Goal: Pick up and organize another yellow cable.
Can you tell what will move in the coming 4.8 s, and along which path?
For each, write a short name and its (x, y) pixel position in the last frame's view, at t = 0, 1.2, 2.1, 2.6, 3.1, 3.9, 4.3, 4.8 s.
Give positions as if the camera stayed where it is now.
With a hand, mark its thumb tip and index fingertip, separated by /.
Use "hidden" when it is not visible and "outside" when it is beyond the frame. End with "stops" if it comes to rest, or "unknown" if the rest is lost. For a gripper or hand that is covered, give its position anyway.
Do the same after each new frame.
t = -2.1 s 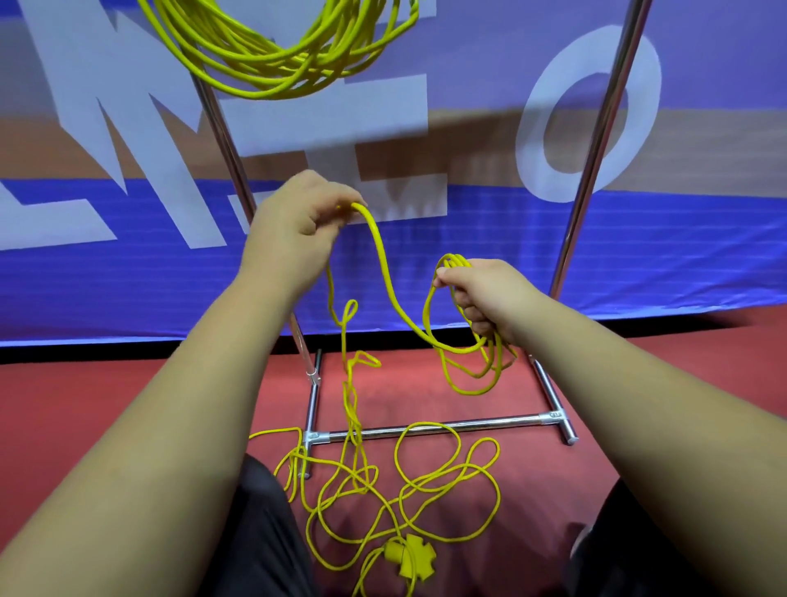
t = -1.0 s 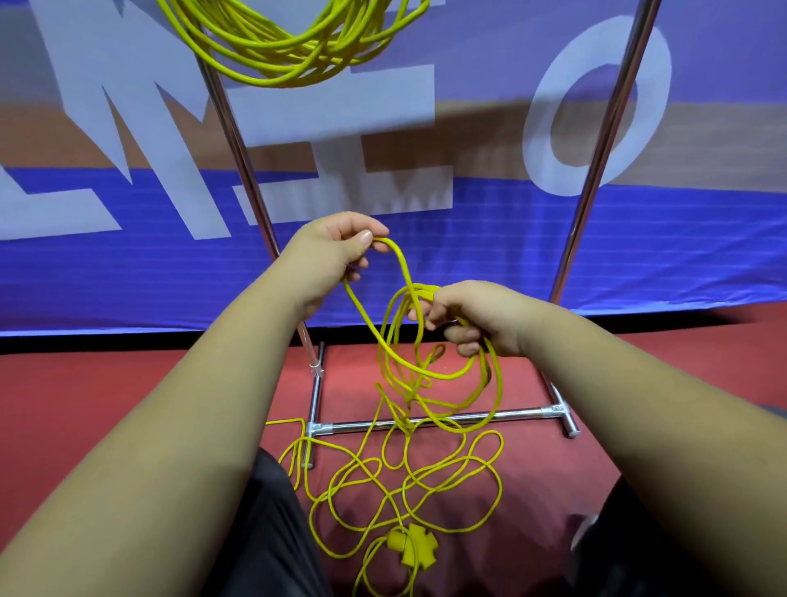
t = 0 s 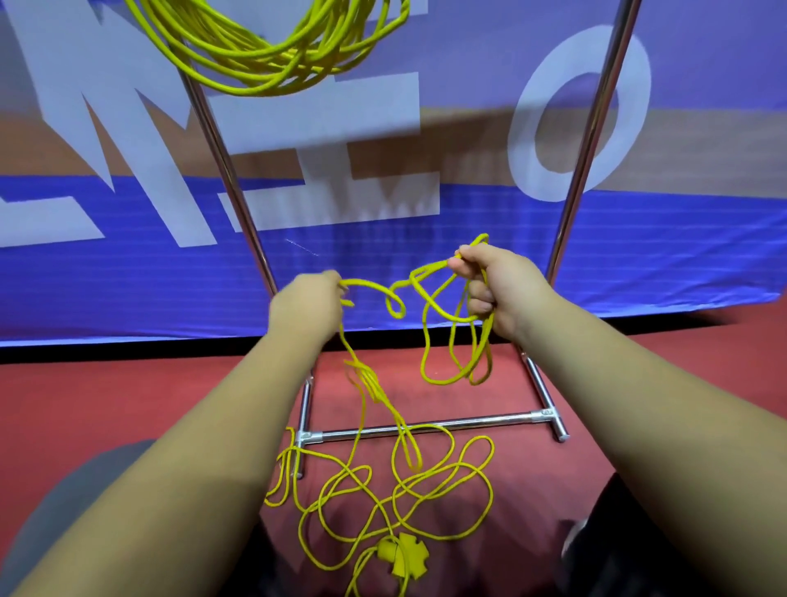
yellow extension cable with multi-outlet end: (457, 319) (431, 343) (441, 355) (444, 350) (437, 343) (443, 363) (445, 382) (443, 387)
left hand: (336, 290)/(338, 295) (397, 323)/(412, 325) (418, 308)/(416, 302) (433, 358)/(418, 353) (449, 372)/(442, 371) (423, 423)/(429, 391) (385, 402)/(383, 396) (389, 351)/(400, 352)
right hand: (463, 253)/(461, 258) (428, 264)/(432, 274) (430, 288)/(420, 301) (432, 272)/(427, 286) (429, 264)/(423, 273) (438, 244)/(426, 263) (439, 279)/(426, 289) (429, 272)/(417, 289)

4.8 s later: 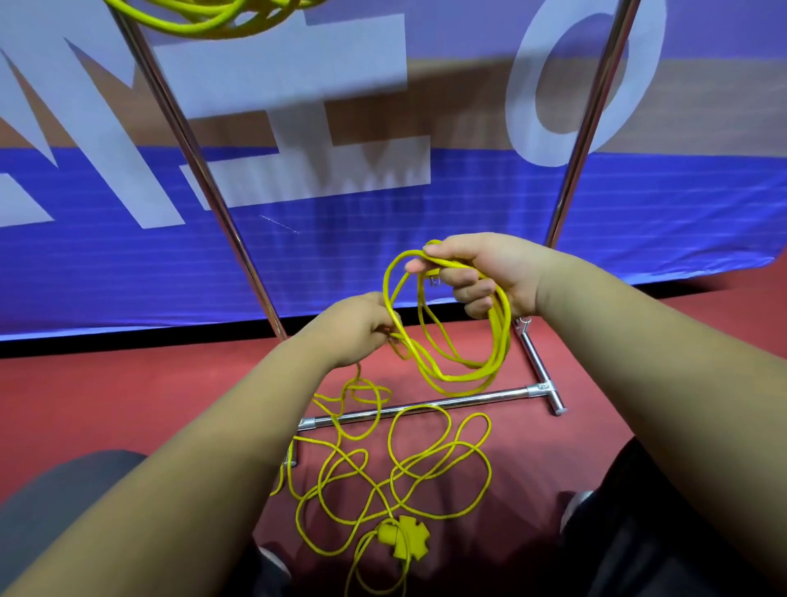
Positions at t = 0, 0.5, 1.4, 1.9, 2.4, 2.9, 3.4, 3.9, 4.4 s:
yellow extension cable with multi-outlet end: (443, 375) (445, 383) (448, 396) (409, 418) (405, 420) (421, 433) (421, 425) (416, 397) (419, 393)
left hand: (383, 336)/(394, 337) (390, 341)/(392, 351) (367, 318)/(365, 313) (357, 315)/(354, 280) (325, 324)/(351, 311) (348, 314)/(339, 303) (315, 286)/(320, 289) (325, 263)/(326, 260) (288, 338)/(283, 321)
right hand: (426, 251)/(413, 271) (421, 265)/(421, 283) (430, 276)/(437, 293) (389, 301)/(402, 313) (404, 310)/(422, 315) (412, 346)/(425, 344) (419, 331)/(430, 334) (403, 305)/(408, 314) (398, 276)/(389, 292)

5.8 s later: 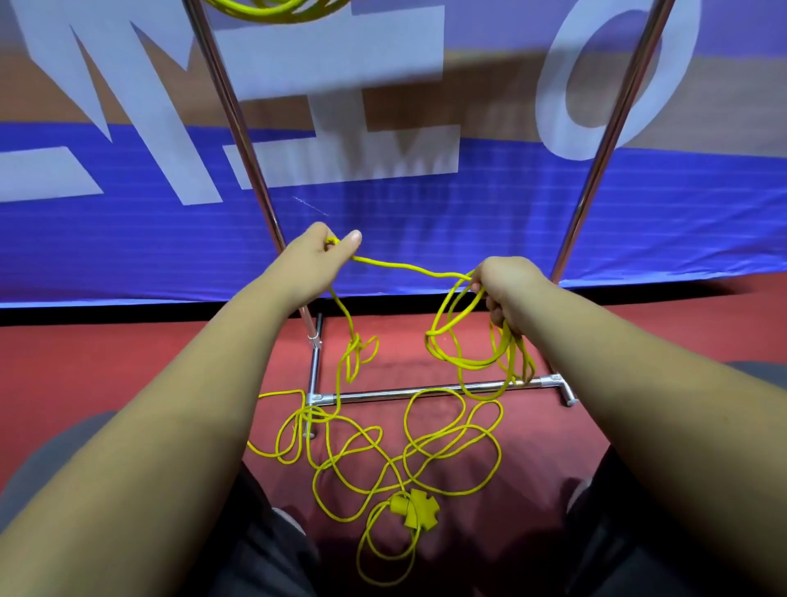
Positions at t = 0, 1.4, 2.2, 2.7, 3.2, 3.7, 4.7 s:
yellow extension cable with multi-outlet end: (457, 362) (452, 338) (447, 354) (469, 366) (469, 379) (467, 372) (494, 331)
left hand: (360, 235)/(333, 257) (314, 275)/(325, 277) (318, 244)/(336, 261) (304, 220)/(323, 217) (421, 253)/(450, 233) (461, 283)/(464, 283) (417, 357)/(412, 376)
right hand: (480, 289)/(476, 288) (454, 253)/(453, 258) (444, 261)/(448, 270) (468, 289)/(476, 302) (463, 269)/(462, 304) (451, 298)/(455, 294) (470, 238)/(458, 248)

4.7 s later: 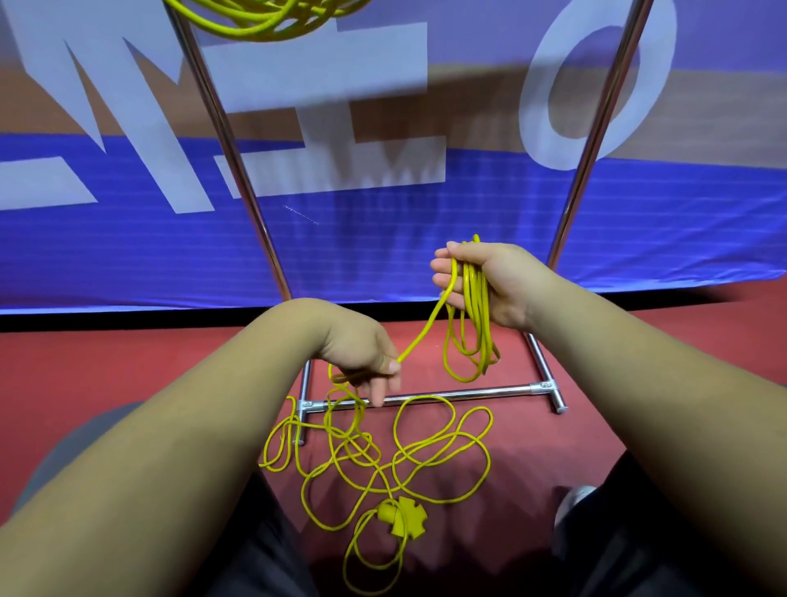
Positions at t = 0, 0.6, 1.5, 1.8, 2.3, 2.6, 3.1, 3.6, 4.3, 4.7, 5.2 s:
yellow extension cable with multi-outlet end: (473, 338) (466, 347) (473, 331) (459, 305) (449, 310) (463, 305) (459, 304) (499, 310) (408, 370) (445, 327) (497, 321)
left hand: (398, 364)/(393, 383) (440, 353)/(426, 379) (360, 287)/(351, 292) (376, 214)/(370, 223) (383, 227)/(393, 247) (379, 226)/(392, 243) (353, 296)/(359, 275) (314, 294)/(306, 288) (379, 300)/(369, 267) (358, 267)/(360, 267) (210, 239)/(215, 243)
right hand: (450, 246)/(438, 257) (456, 245)/(447, 256) (462, 239)/(453, 254) (427, 237)/(429, 248) (443, 223)/(440, 234) (420, 242)/(447, 247) (443, 243)/(453, 238) (502, 249)/(506, 243) (384, 301)/(397, 306) (439, 276)/(445, 273) (516, 261)/(515, 260)

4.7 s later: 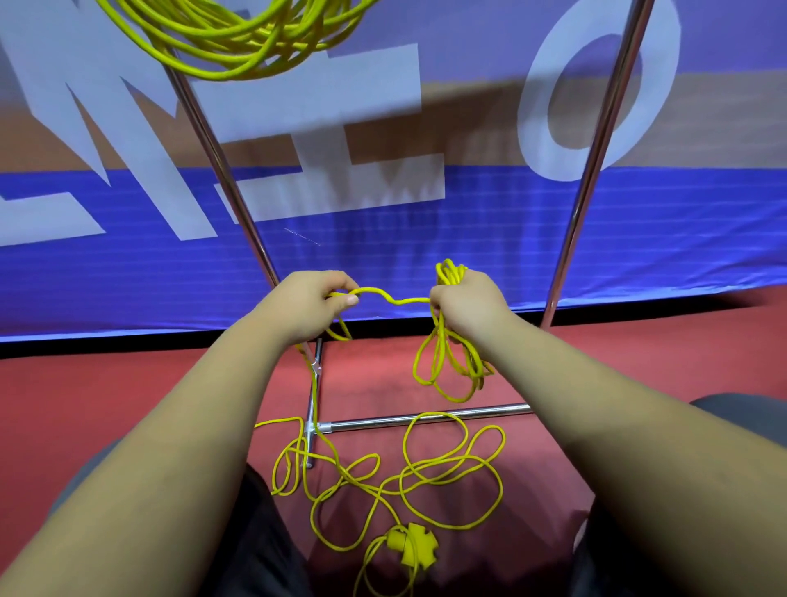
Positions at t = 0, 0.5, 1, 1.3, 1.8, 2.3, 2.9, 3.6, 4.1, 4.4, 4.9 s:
yellow extension cable with multi-outlet end: (445, 354) (500, 346) (436, 327) (430, 327) (461, 314) (451, 339) (451, 325) (434, 324) (421, 345) (401, 375) (413, 361)
left hand: (354, 295)/(357, 295) (207, 271)/(212, 275) (332, 349)/(309, 349) (341, 242)/(362, 268) (264, 264)/(261, 253) (389, 393)/(404, 379) (432, 458)/(447, 459) (368, 280)/(373, 286) (374, 288)/(382, 294) (366, 272)/(366, 281) (389, 348)/(383, 364)
right hand: (437, 302)/(443, 299) (518, 282)/(517, 280) (425, 265)/(423, 269) (407, 287)/(409, 280) (457, 243)/(466, 265) (442, 218)/(455, 244) (457, 193)/(464, 230) (416, 254)/(441, 281) (403, 293)/(414, 302) (378, 339)/(387, 330) (411, 287)/(417, 279)

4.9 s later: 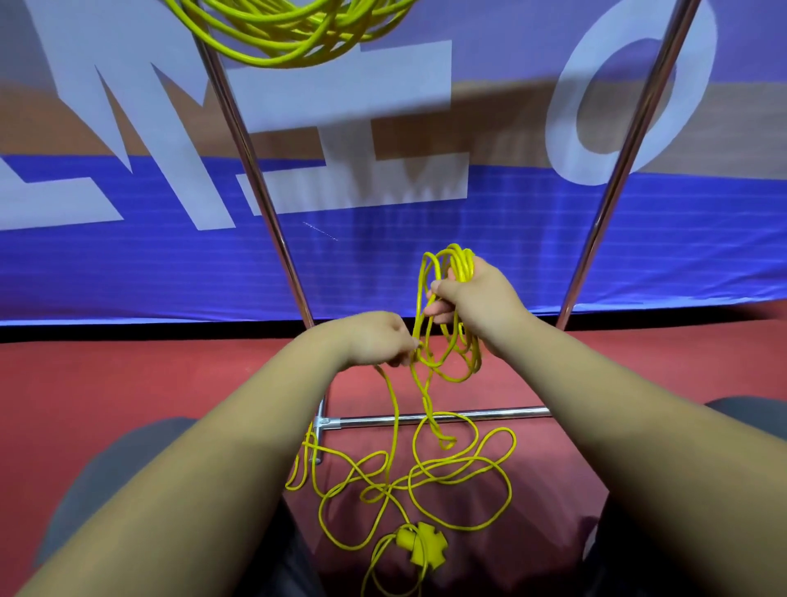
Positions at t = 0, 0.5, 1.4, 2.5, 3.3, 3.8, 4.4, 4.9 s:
yellow extension cable with multi-outlet end: (437, 359) (477, 317) (457, 342) (445, 352) (456, 381) (448, 381) (452, 392) (432, 395)
left hand: (412, 346)/(405, 361) (336, 405)/(331, 404) (423, 367)/(440, 326) (358, 308)/(370, 314) (400, 303)/(401, 321) (417, 321)/(418, 301) (398, 266)/(406, 284) (389, 280)/(394, 280)
right hand: (438, 285)/(443, 277) (505, 245)/(510, 241) (472, 254)/(470, 255) (434, 294)/(437, 297) (437, 272)/(449, 276) (452, 282)/(450, 283) (435, 273)/(434, 284) (401, 307)/(394, 304)

